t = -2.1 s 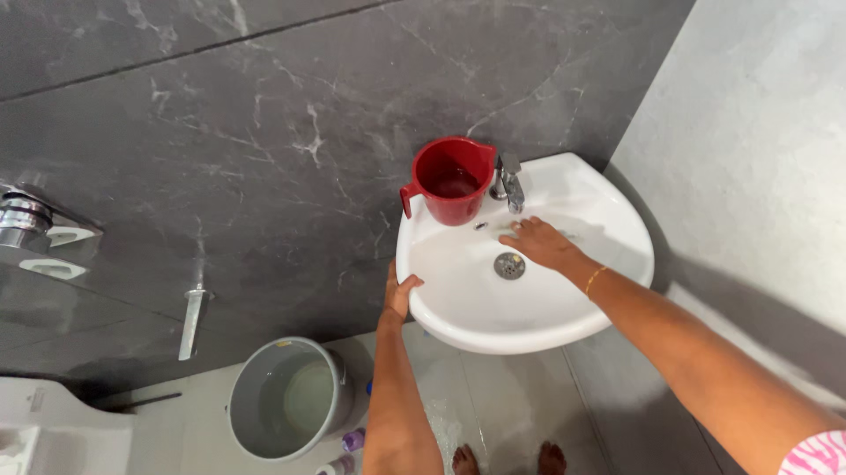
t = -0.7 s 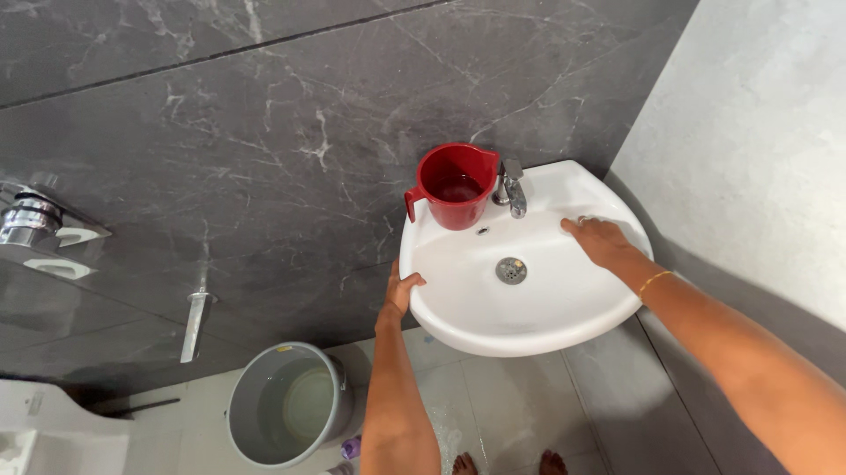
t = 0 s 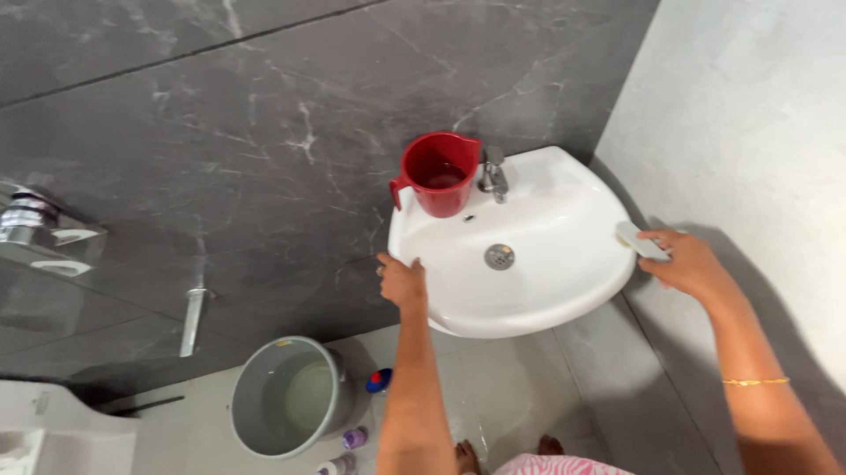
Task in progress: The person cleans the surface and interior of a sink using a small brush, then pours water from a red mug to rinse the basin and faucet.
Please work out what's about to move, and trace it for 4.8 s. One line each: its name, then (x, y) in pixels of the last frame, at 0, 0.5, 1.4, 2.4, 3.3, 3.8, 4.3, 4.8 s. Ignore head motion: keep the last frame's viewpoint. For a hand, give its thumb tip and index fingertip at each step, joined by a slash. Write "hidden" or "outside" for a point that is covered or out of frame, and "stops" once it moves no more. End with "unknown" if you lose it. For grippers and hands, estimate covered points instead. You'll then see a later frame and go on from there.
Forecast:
small grey-white scrub brush: (642, 244) (643, 243) (629, 240) (583, 244) (564, 258) (585, 267) (581, 259) (546, 269)
left hand: (420, 261)/(386, 259) (412, 253)/(380, 247) (409, 238)/(376, 235) (410, 231)/(375, 230) (413, 230)/(377, 231) stops
right hand: (641, 259)/(640, 235) (643, 258)/(648, 239) (634, 259)/(632, 243) (584, 253)/(581, 243) (567, 270)/(563, 259) (597, 280)/(586, 265) (588, 263)/(585, 253) (552, 277)/(548, 267)

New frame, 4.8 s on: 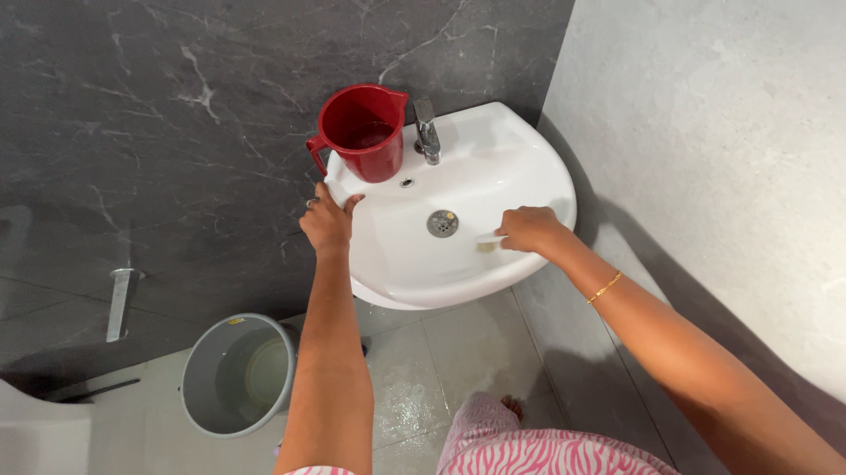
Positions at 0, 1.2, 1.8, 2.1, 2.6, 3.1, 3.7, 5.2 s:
small grey-white scrub brush: (500, 239) (486, 260) (487, 258) (446, 259) (462, 263) (480, 247) (468, 263) (463, 247)
left hand: (364, 198)/(322, 198) (365, 199)/(320, 199) (365, 199)/(319, 197) (364, 198)/(318, 198) (366, 196)/(321, 195) (367, 198)/(318, 192) (371, 217)/(314, 188) (371, 217)/(322, 195)
right hand: (505, 247)/(503, 237) (494, 262)/(491, 258) (493, 260)/(501, 260) (450, 266)/(448, 262) (471, 268)/(469, 264) (485, 250)/(479, 247) (474, 271)/(470, 267) (470, 257)/(471, 257)

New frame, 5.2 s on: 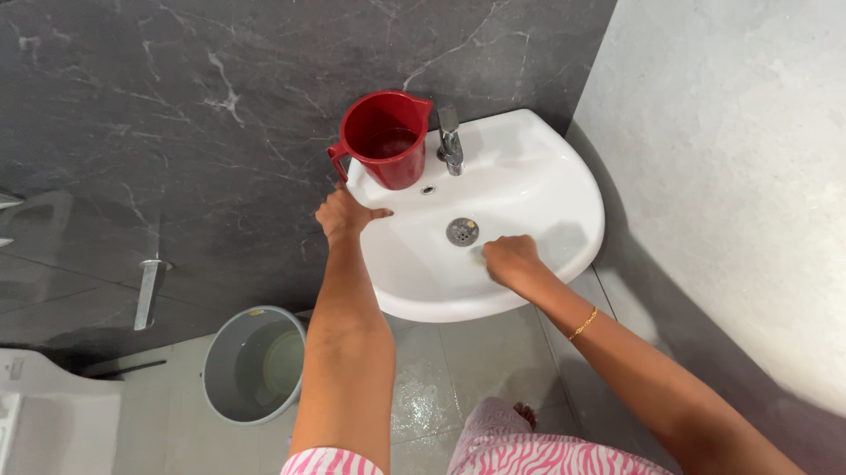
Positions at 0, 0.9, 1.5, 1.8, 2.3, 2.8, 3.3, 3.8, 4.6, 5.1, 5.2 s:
small grey-white scrub brush: (486, 252) (529, 244) (508, 231) (537, 237) (520, 225) (536, 239) (536, 211) (548, 235) (574, 218) (531, 218) (544, 200)
right hand: (493, 263)/(494, 263) (531, 252)/(531, 252) (514, 237)/(507, 231) (538, 240)/(540, 237) (525, 230)/(518, 226) (546, 244)/(537, 240) (541, 221)/(540, 220) (560, 244)/(551, 245) (576, 232)/(570, 222) (541, 220)/(532, 217) (547, 202)/(543, 204)

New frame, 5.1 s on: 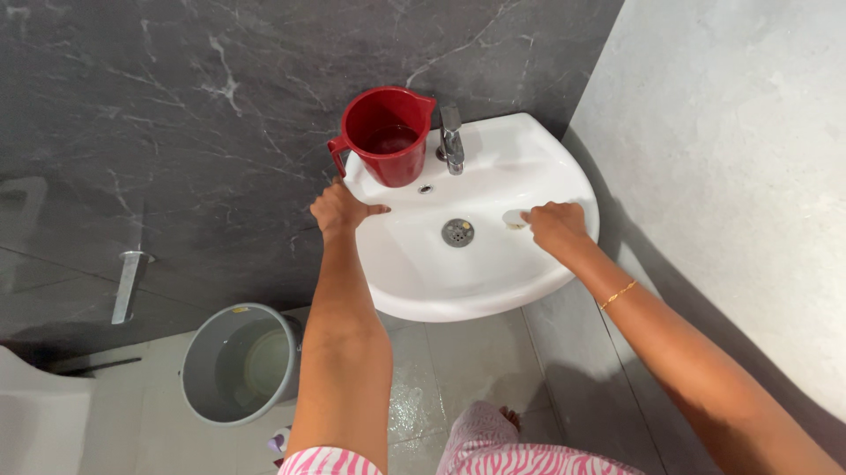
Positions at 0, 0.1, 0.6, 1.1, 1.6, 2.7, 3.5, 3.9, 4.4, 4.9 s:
small grey-white scrub brush: (527, 219) (540, 202) (598, 228) (600, 180) (610, 206) (605, 198) (596, 182) (605, 217) (597, 198) (591, 209)
right hand: (537, 221)/(528, 218) (544, 203)/(540, 206) (619, 240)/(609, 236) (607, 203)/(602, 177) (624, 231)/(616, 205) (616, 223)/(614, 197) (608, 207)/(599, 176) (621, 251)/(603, 215) (606, 195)/(606, 199) (594, 207)/(607, 217)

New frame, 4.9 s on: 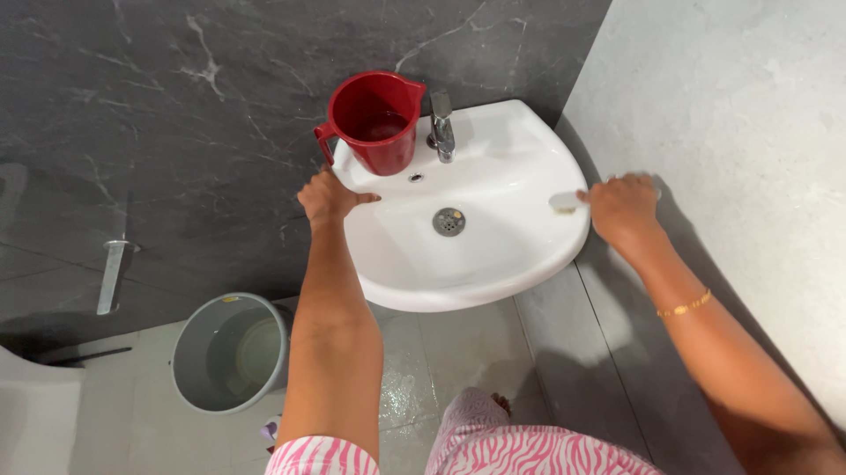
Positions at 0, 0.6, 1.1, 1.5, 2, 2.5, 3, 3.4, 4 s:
small grey-white scrub brush: (582, 198) (580, 168) (565, 235) (582, 210) (572, 218) (502, 265) (554, 249) (471, 277) (522, 268)
right hand: (584, 196)/(598, 207) (575, 165)/(587, 171) (588, 257)/(568, 236) (605, 216)/(587, 207) (586, 228)/(572, 214) (516, 274)/(508, 271) (561, 259)/(560, 251) (481, 284)/(470, 274) (529, 276)/(524, 265)

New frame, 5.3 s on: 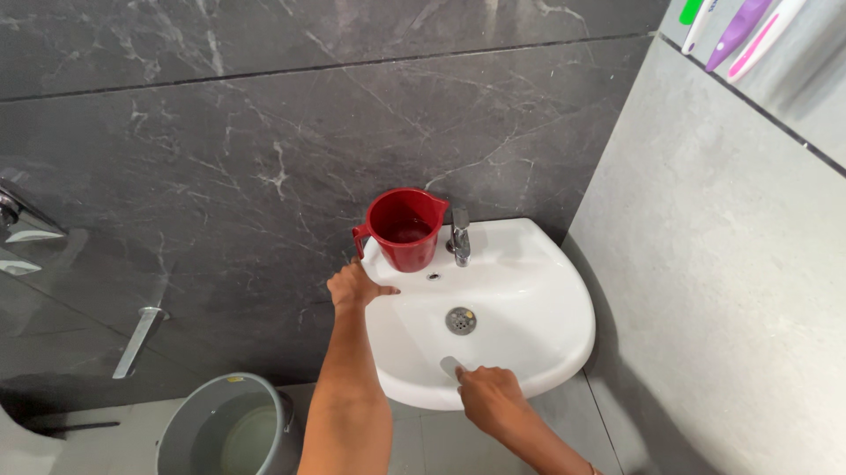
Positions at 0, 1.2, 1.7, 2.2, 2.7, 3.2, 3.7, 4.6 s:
small grey-white scrub brush: (461, 375) (511, 368) (477, 371) (528, 372) (481, 365) (499, 378) (495, 369) (516, 371)
right hand: (467, 389)/(464, 372) (513, 379)/(512, 371) (482, 381)/(479, 369) (538, 383)/(535, 373) (491, 373)/(489, 377) (507, 388)/(502, 379) (503, 381)/(500, 375) (519, 378)/(520, 377)

